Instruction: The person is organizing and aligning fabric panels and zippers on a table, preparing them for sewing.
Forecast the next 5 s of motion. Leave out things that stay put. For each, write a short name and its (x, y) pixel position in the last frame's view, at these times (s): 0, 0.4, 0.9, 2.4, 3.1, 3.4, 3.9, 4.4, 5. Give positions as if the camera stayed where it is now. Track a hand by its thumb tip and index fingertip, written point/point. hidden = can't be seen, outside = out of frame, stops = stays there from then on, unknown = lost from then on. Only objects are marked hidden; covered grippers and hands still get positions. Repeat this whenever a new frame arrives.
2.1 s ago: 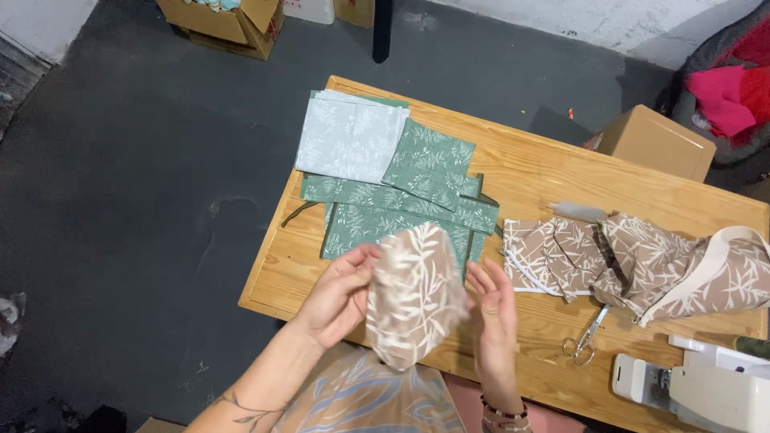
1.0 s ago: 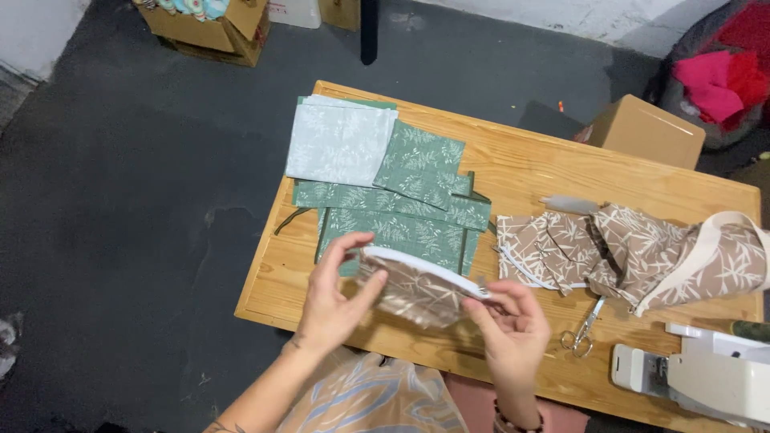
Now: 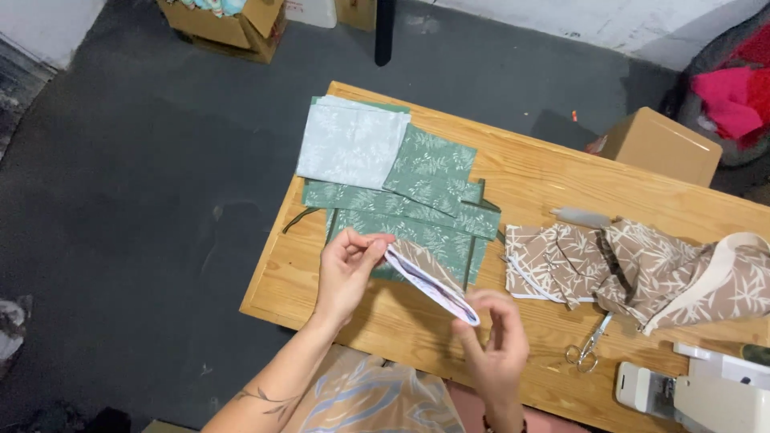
brown leaf-print zipper pouch: (431, 279) (417, 306) (424, 321) outside outside outside outside (522, 357) (545, 279)
left hand: (382, 244)/(372, 255) (399, 258)/(391, 267) (401, 295)/(420, 268) (470, 376)/(460, 340) (458, 394)/(484, 377) (469, 378)/(469, 366) (448, 340)/(444, 347) (384, 294)/(382, 297) (348, 274)/(337, 267)
right hand: (457, 324)/(469, 301) (435, 329)/(433, 280) (451, 299)/(452, 297) (485, 365)/(498, 362) (473, 391)/(482, 361) (472, 371)/(473, 364) (467, 362)/(467, 353) (546, 307)/(539, 306) (473, 282)/(479, 273)

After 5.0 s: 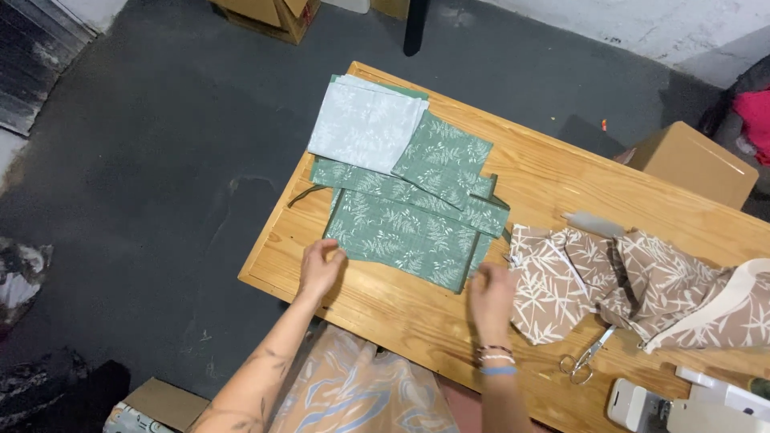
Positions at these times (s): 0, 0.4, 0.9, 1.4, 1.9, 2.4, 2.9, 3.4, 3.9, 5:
green notched panel with curved zipper: hidden hidden (500, 235) (613, 275) (475, 275) (421, 266) (392, 287) (391, 287) (394, 283) (398, 276)
left hand: (347, 255)/(338, 247) (344, 230)/(332, 226) (339, 223)/(338, 225) (358, 237)/(349, 215) (417, 244)/(423, 237) (385, 230)/(388, 208) (322, 261)/(315, 246) (311, 264)/(305, 270) (301, 240)/(305, 248) (324, 226)/(322, 224)
right hand: (473, 279)/(480, 270) (474, 258)/(489, 259) (525, 221)/(521, 225) (696, 276)/(663, 247) (542, 260)/(562, 246) (506, 275)/(520, 250) (469, 305)/(479, 297) (467, 283)/(469, 274) (494, 268)/(492, 269) (513, 264)/(508, 274)

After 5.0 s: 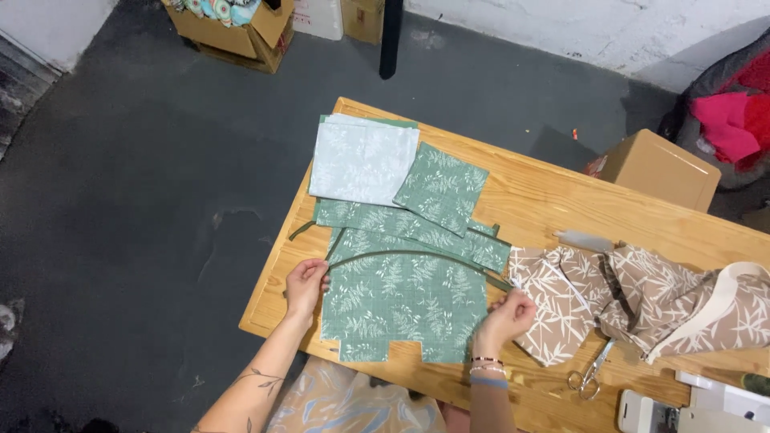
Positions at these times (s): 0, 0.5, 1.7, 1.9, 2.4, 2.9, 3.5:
green notched panel with curved zipper: (403, 306) (386, 312) (386, 312) (386, 312) (386, 312) (386, 312) (380, 322)
small green fabric square: (443, 188) (443, 183) (372, 135) stops
pale blue and green fabric stack: (362, 160) (368, 151) (331, 120) stops
narrow green fabric strip with zipper: (409, 225) (409, 225) (409, 225) (409, 225) (412, 227) (410, 243) (405, 242)
left hand: (328, 265)/(325, 262) (338, 175)/(335, 187) (327, 142)/(336, 161) (350, 160)/(347, 167) (352, 163)/(351, 171) (360, 181)/(357, 181) (348, 270)/(341, 269)
right hand: (519, 288)/(515, 298) (478, 205)/(475, 214) (407, 165)/(424, 150) (412, 183)/(424, 175) (419, 223)/(439, 209) (427, 248)/(441, 220) (418, 288)/(432, 281)

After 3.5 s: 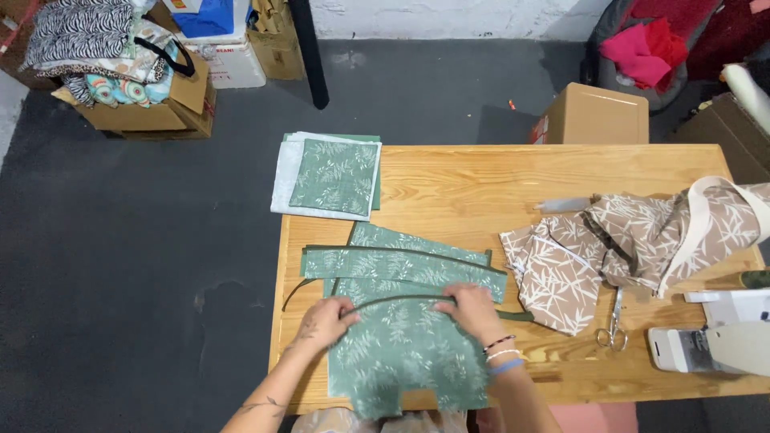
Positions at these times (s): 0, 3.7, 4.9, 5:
green notched panel with curved zipper: (407, 352) hidden (405, 309) (405, 309)
left hand: (360, 316)/(353, 318) outside outside outside
right hand: (433, 308)/(443, 296) outside outside outside

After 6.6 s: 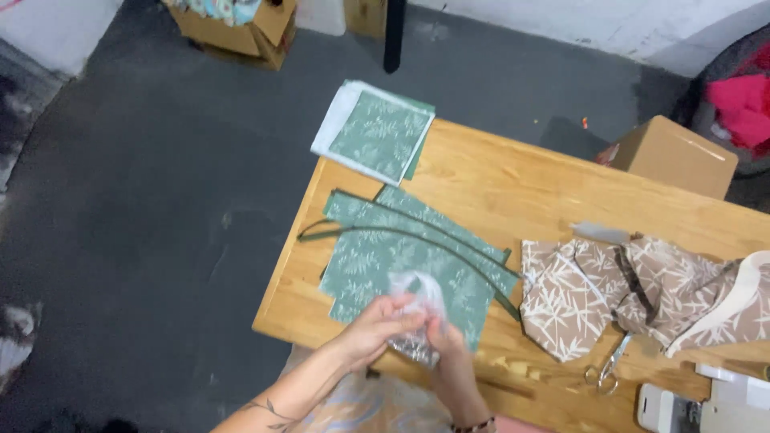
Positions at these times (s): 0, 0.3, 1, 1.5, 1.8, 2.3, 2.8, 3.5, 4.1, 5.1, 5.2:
small clear plastic bag: (416, 315) (415, 291) (422, 299) (431, 307) (415, 302) (412, 314) (457, 307) (422, 319) (430, 311) (497, 174) (494, 184)
small metal zipper sliders: hidden hidden hidden hidden hidden hidden hidden hidden (436, 293) (522, 213) (526, 214)
left hand: (425, 320)/(437, 306) (419, 293)/(408, 297) (403, 282)/(414, 288) (405, 297)/(409, 302) (386, 294)/(387, 295) (403, 295)/(400, 306) (419, 302)/(414, 313) (404, 292)/(402, 294) (407, 293)/(404, 296) (459, 171)/(460, 174) (437, 171)/(439, 183)
right hand: (430, 320)/(408, 311) (415, 304)/(408, 301) (451, 307)/(436, 312) (440, 319)/(437, 303) (451, 308)/(445, 299) (424, 312)/(414, 308) (414, 309)/(404, 316) (407, 298)/(402, 293) (441, 278)/(425, 274) (514, 221)/(516, 206) (517, 224)/(528, 207)

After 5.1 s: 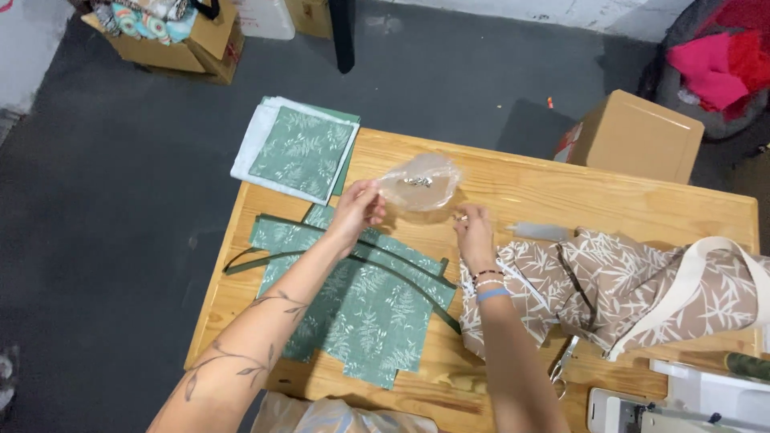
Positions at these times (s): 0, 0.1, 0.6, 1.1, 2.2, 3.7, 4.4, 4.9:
green notched panel with curved zipper: (367, 315) (367, 315) (346, 315) (347, 322) (356, 335) (351, 339) (321, 358) (312, 350)
left hand: (376, 187)/(381, 189) (353, 190)/(363, 199) (270, 269)/(266, 256) (349, 270)/(351, 255) (325, 293)/(324, 285) (354, 303)/(358, 292) (309, 347)/(310, 316) (269, 336)/(271, 310)
right hand: (455, 227)/(456, 210) (455, 231)/(465, 212) (453, 309)/(437, 306) (413, 308)/(414, 303) (397, 286)/(399, 282) (358, 294)/(360, 288) (358, 350)/(363, 309) (391, 344)/(394, 329)

